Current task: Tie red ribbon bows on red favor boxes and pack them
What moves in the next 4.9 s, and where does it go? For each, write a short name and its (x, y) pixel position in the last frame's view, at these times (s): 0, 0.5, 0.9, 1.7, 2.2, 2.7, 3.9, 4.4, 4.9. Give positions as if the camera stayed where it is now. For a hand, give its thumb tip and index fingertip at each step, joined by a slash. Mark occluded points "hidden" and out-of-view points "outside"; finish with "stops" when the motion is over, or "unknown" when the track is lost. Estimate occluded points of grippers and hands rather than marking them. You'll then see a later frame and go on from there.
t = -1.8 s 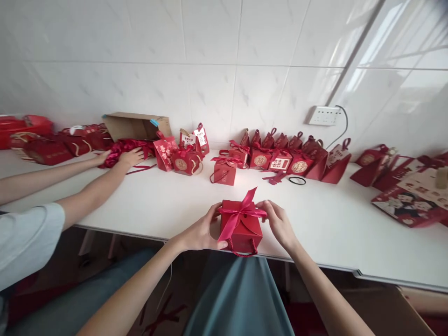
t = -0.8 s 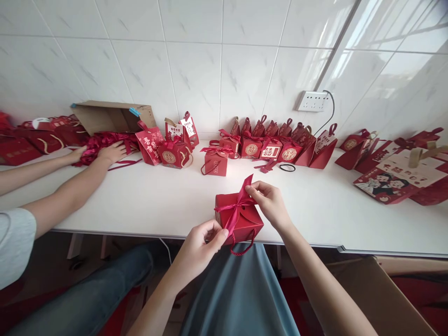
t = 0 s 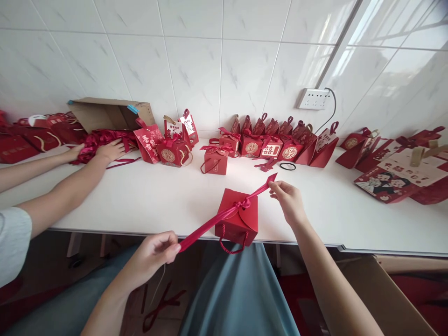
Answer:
red favor box with cord handle: (237, 217) (236, 215) (235, 222) (225, 228) (222, 228) (228, 223) (236, 230) stops
red satin ribbon: (237, 207) (228, 203) (248, 165) (239, 211) (231, 214) (229, 213) (235, 216) (235, 210) (232, 205)
left hand: (181, 245)/(168, 259) (131, 220)/(126, 231) (175, 102)/(187, 122) (208, 185)/(208, 186) (221, 211)/(222, 211) (219, 204)/(221, 211) (227, 210)/(229, 215) (225, 203)/(225, 208) (217, 198)/(221, 197)
right hand: (268, 182)/(269, 190) (299, 170)/(300, 181) (264, 122)/(264, 140) (266, 173)/(267, 174) (229, 206)/(227, 212) (232, 210)/(231, 216) (238, 212)/(240, 218) (243, 209)/(242, 216) (239, 206)/(241, 212)

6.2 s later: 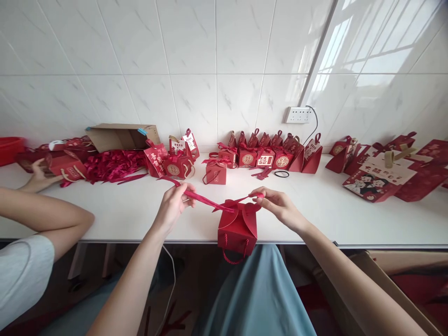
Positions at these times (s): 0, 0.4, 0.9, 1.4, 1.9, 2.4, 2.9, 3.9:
red satin ribbon: (224, 206) (238, 209) (258, 215) (255, 213) (253, 212) (251, 210) (261, 198) (249, 157)
left hand: (190, 183)/(193, 190) (197, 195)/(194, 195) (198, 196)/(193, 201) (187, 191)/(180, 195) (195, 185)/(191, 186) (199, 179)/(190, 179) (211, 161)/(215, 166) (254, 171)/(270, 163)
right hand: (256, 198)/(254, 205) (293, 186)/(290, 186) (318, 212)/(324, 214) (312, 210)/(308, 212) (317, 193)/(317, 200) (312, 173)/(310, 179) (262, 165)/(263, 178) (248, 162)/(247, 167)

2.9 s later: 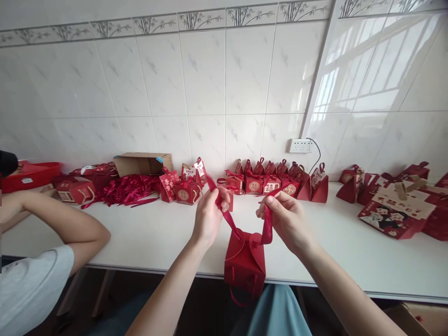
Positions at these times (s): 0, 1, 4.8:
red favor box with cord handle: (245, 264) (244, 266) (281, 193)
red satin ribbon: (267, 227) (254, 188) (302, 170)
left hand: (221, 190)/(224, 194) (259, 201)/(274, 194) (233, 206)/(236, 205)
right hand: (266, 196)/(268, 208) (253, 193)/(253, 197) (299, 142)/(294, 158)

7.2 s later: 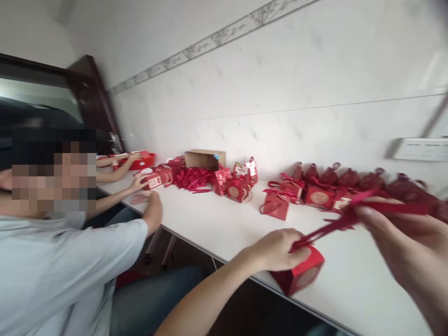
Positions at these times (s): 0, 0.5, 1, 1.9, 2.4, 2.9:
red favor box with cord handle: (297, 267) (301, 273) (305, 269) (302, 272) (299, 280) (307, 284)
red satin ribbon: (324, 198) (328, 204) (333, 201) (318, 189) (318, 192) (322, 191)
left hand: (309, 252)/(307, 253) (307, 237)/(317, 237) (305, 222)/(297, 224) (309, 198)/(316, 186) (309, 189)/(313, 169) (324, 200)/(325, 177)

